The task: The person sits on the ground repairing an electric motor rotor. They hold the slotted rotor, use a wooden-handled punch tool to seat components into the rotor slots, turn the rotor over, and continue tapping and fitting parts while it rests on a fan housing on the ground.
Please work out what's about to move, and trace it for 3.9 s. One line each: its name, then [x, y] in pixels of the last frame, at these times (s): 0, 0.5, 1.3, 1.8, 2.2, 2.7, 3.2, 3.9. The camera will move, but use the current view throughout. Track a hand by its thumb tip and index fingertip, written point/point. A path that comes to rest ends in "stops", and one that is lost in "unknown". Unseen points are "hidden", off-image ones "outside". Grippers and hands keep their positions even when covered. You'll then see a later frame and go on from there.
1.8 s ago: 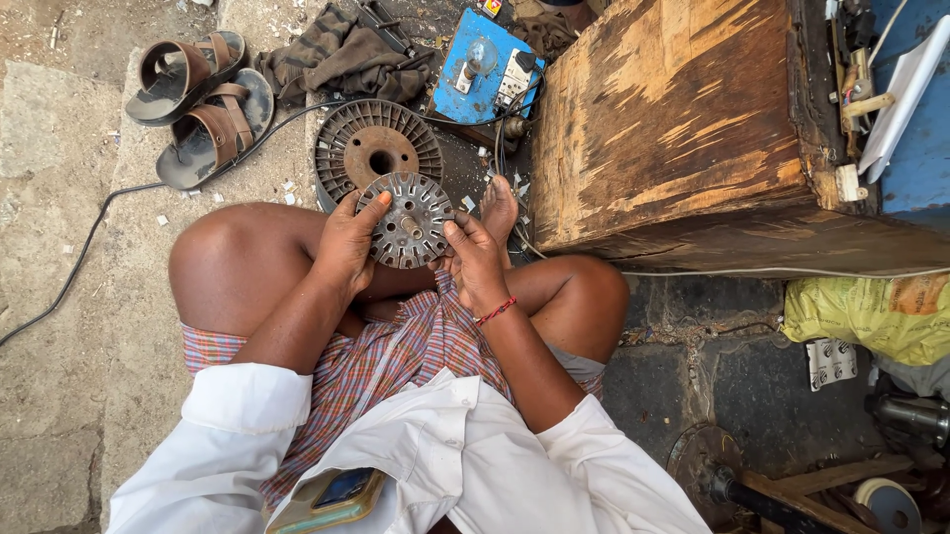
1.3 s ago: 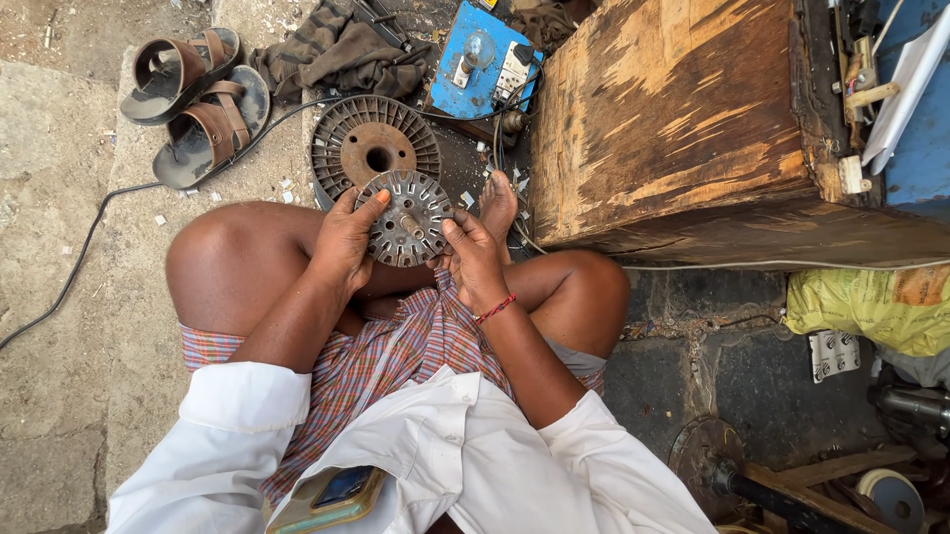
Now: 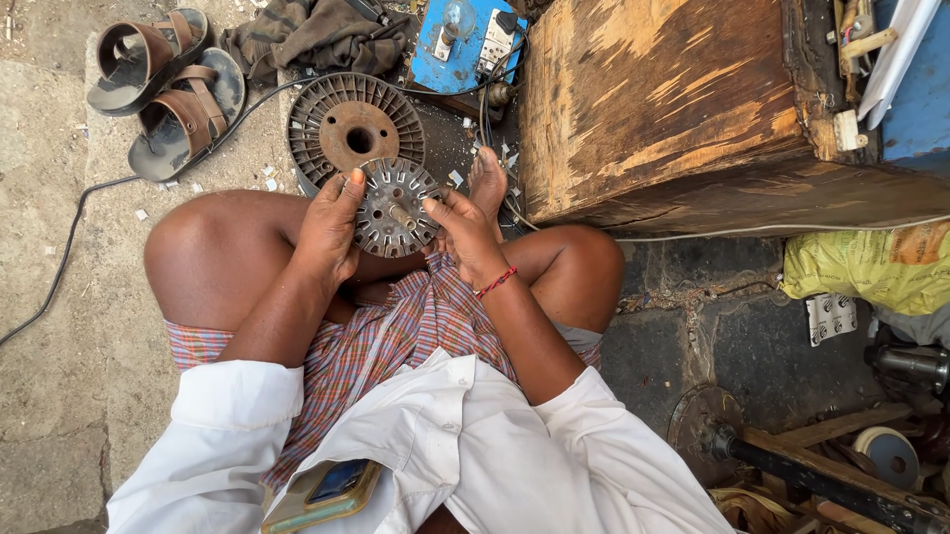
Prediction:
slotted metal rotor with shaft: [395, 208] [394, 208] [403, 200] [388, 186] [378, 102] [353, 127] [365, 131] [376, 131]
left hand: [355, 172]/[370, 173] [356, 171]/[371, 173] [351, 161]/[380, 160] [335, 151]/[364, 153] [248, 77]/[282, 73] [302, 101]/[317, 114] [339, 147]/[312, 114] [361, 158]/[319, 111]
right hand: [429, 194]/[417, 193] [421, 204]/[418, 204] [450, 173]/[434, 175] [387, 189]/[397, 170] [390, 86]/[396, 82] [347, 110]/[353, 100] [463, 148]/[459, 132] [465, 177]/[457, 162]

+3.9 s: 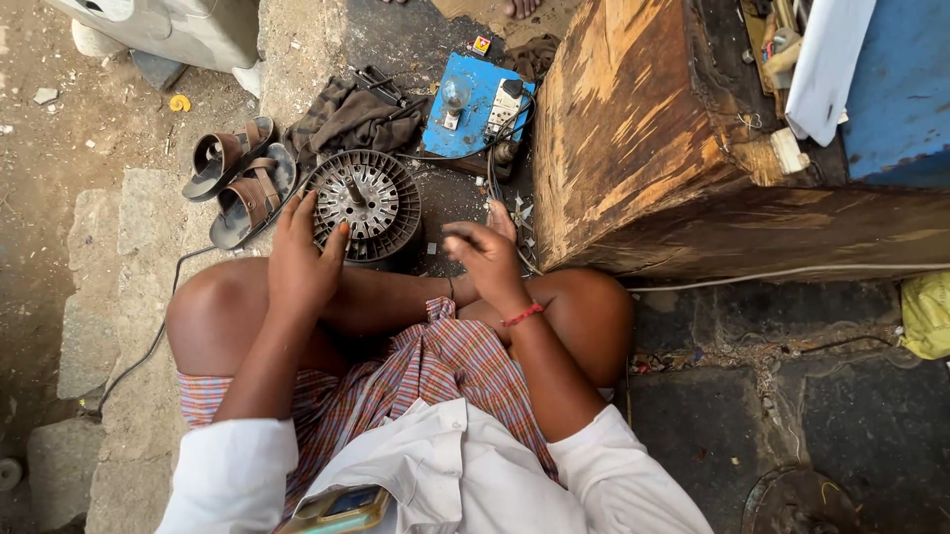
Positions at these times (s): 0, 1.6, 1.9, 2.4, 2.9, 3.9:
slotted metal rotor with shaft: [359, 202] hidden [357, 135] [347, 203] stops
left hand: [344, 226]/[308, 189] [285, 182]/[280, 173] [287, 183]/[298, 178] [321, 195]/[318, 200] [312, 205]/[302, 195] [296, 199]/[289, 189]

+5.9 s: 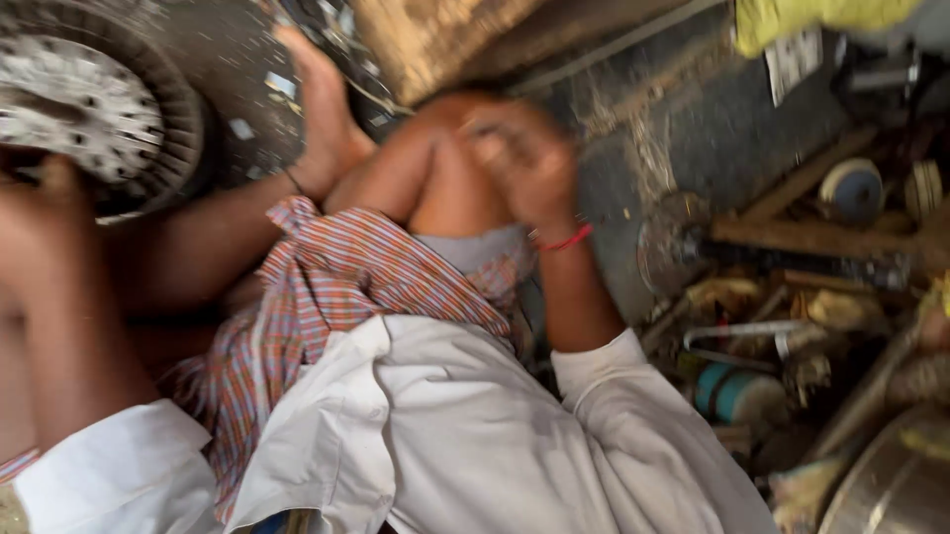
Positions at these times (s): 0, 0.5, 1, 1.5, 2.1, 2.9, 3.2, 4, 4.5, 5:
wooden-handled punch tool: [544, 243] [544, 243] [579, 197] [350, 138] [259, 7] [233, 13] outside outside outside outside
right hand: [481, 151]/[479, 138] [542, 239]/[550, 234] [604, 205]/[598, 194] [441, 131]/[408, 85] outside [220, 0]/[229, 18] outside/[168, 7] outside outside [88, 7]/[109, 17]

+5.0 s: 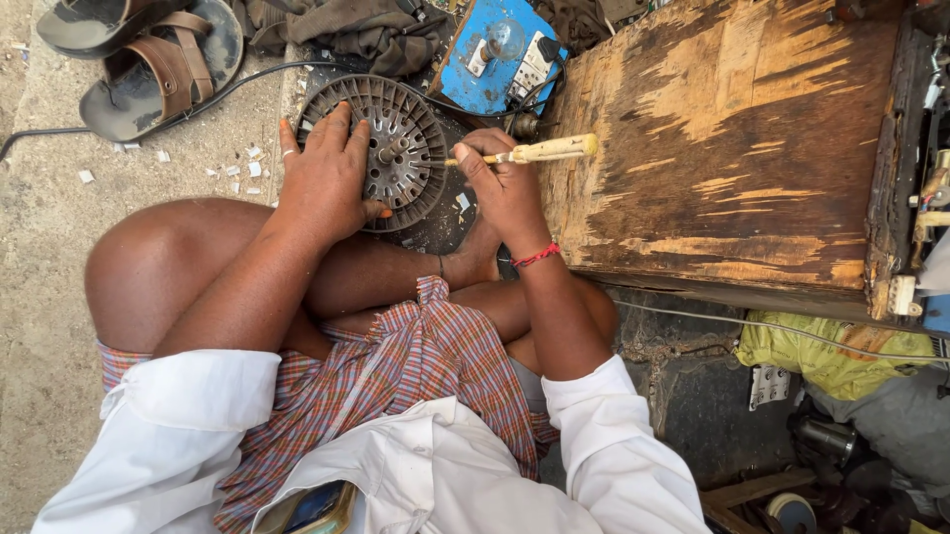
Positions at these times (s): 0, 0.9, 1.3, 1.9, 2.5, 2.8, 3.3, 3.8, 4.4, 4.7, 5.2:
wooden-handled punch tool: [505, 157] [522, 129] [505, 119] [474, 124] [487, 118] [493, 110] [476, 97] [501, 100] [473, 96] [472, 82] [490, 73]
right hand: [461, 146]/[455, 149] [521, 109]/[496, 148] [500, 102]/[478, 142] [454, 111]/[451, 150] [472, 102]/[459, 141] [487, 93]/[465, 133] [466, 88]/[452, 127] [486, 88]/[472, 127] [465, 87]/[446, 119] [464, 86]/[447, 88] [495, 78]/[458, 62]

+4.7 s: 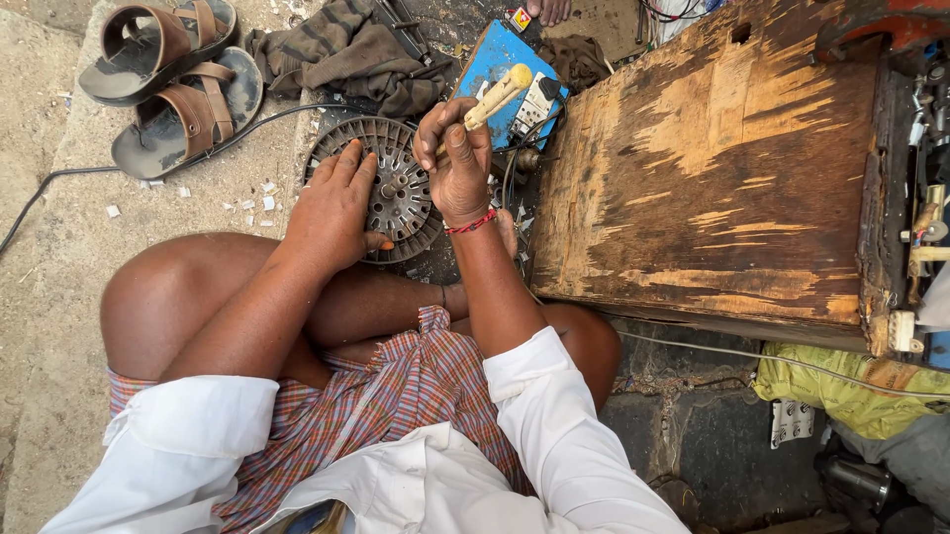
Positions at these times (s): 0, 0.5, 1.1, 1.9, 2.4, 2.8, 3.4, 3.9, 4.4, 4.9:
wooden-handled punch tool: [466, 125] [484, 115] [447, 116] [473, 108] [457, 111] [440, 143] [492, 116] [422, 119] [393, 127] [384, 146]
right hand: [458, 128]/[443, 130] [489, 120]/[453, 106] [446, 124]/[414, 126] [475, 114]/[444, 126] [459, 118]/[429, 128] [430, 146]/[423, 158] [483, 115]/[456, 139] [411, 120]/[397, 138] [379, 133]/[371, 147] [371, 150]/[362, 156]

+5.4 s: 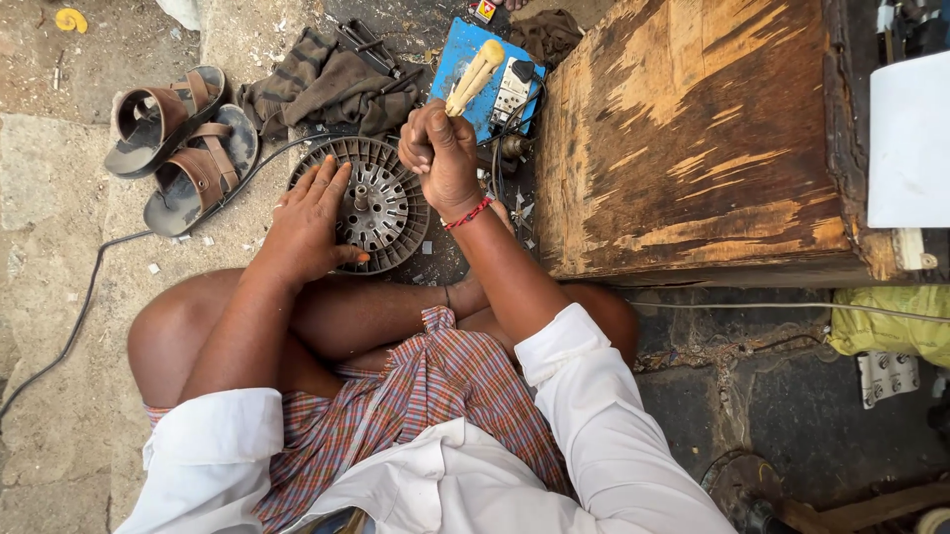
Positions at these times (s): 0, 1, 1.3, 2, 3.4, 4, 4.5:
wooden-handled punch tool: [450, 111] [392, 86] [396, 79] [360, 132] [374, 94] [363, 130] [392, 85]
left hand: [363, 265]/[341, 161] [380, 251]/[331, 155] [371, 252]/[335, 154] [358, 260]/[330, 158] [372, 253]/[327, 154] [377, 252]/[329, 156] [379, 252]/[324, 151]
right hand: [440, 110]/[419, 138] [394, 88]/[382, 118] [394, 88]/[382, 120] [345, 132]/[344, 148] [362, 98]/[377, 130] [353, 133]/[372, 152] [374, 86]/[383, 118]

